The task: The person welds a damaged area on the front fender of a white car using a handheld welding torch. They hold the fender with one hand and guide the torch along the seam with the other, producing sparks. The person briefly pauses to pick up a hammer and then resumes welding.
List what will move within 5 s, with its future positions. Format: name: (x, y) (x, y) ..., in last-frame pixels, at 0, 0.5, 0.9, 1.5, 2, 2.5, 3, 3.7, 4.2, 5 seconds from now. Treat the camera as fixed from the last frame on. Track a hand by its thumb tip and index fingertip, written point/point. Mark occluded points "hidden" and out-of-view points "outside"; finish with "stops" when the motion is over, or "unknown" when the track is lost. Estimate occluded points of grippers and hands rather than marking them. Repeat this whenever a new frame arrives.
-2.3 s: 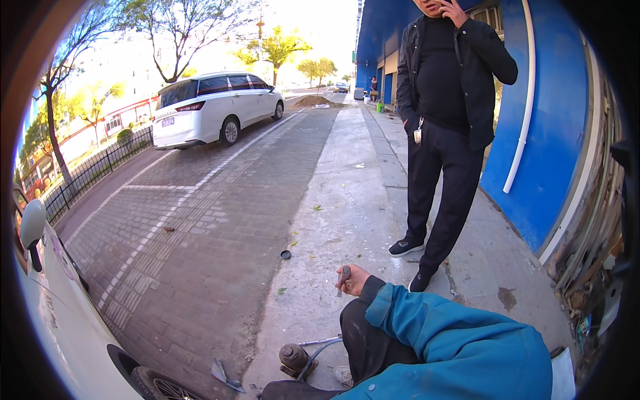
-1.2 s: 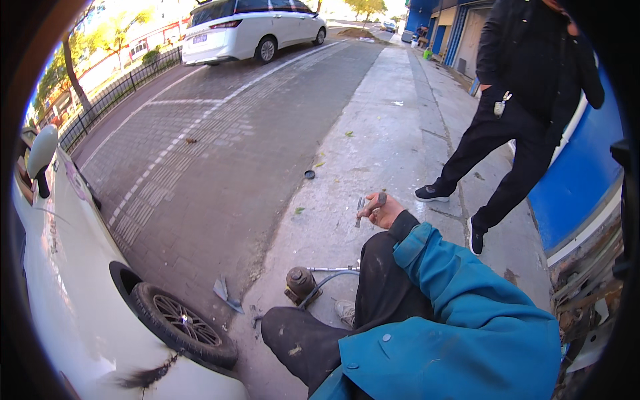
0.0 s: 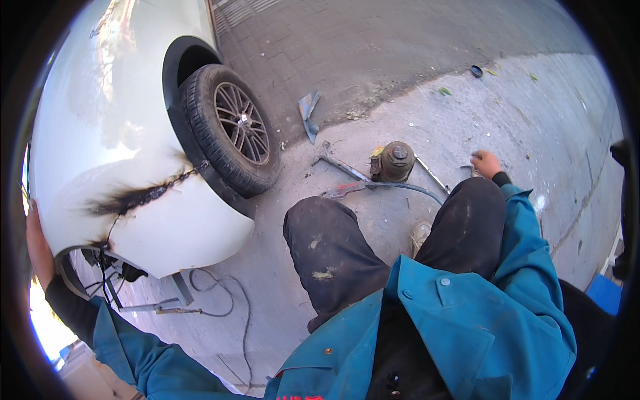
welding torch: (345, 189) (345, 189) (342, 194) (325, 114) (268, 163) stops
left hand: (35, 212)/(34, 199) (35, 205)/(40, 199) (32, 200)/(40, 197) (39, 189)/(41, 193) stops
right hand: (467, 160)/(468, 152) (343, 175)/(344, 168) (351, 197)/(355, 189) (329, 147)/(317, 144) (281, 189)/(279, 181) stops

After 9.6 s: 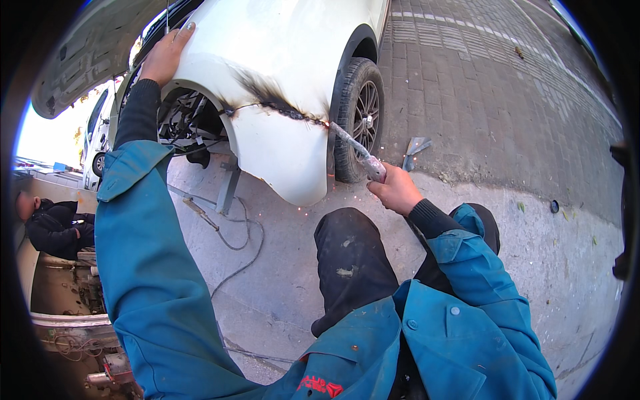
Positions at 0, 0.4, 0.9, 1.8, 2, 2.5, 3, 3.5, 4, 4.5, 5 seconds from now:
welding torch: (372, 163) (372, 164) (372, 163) (372, 163) (372, 163) (373, 162) (372, 163) (372, 162) (372, 163) (372, 162) (360, 159)

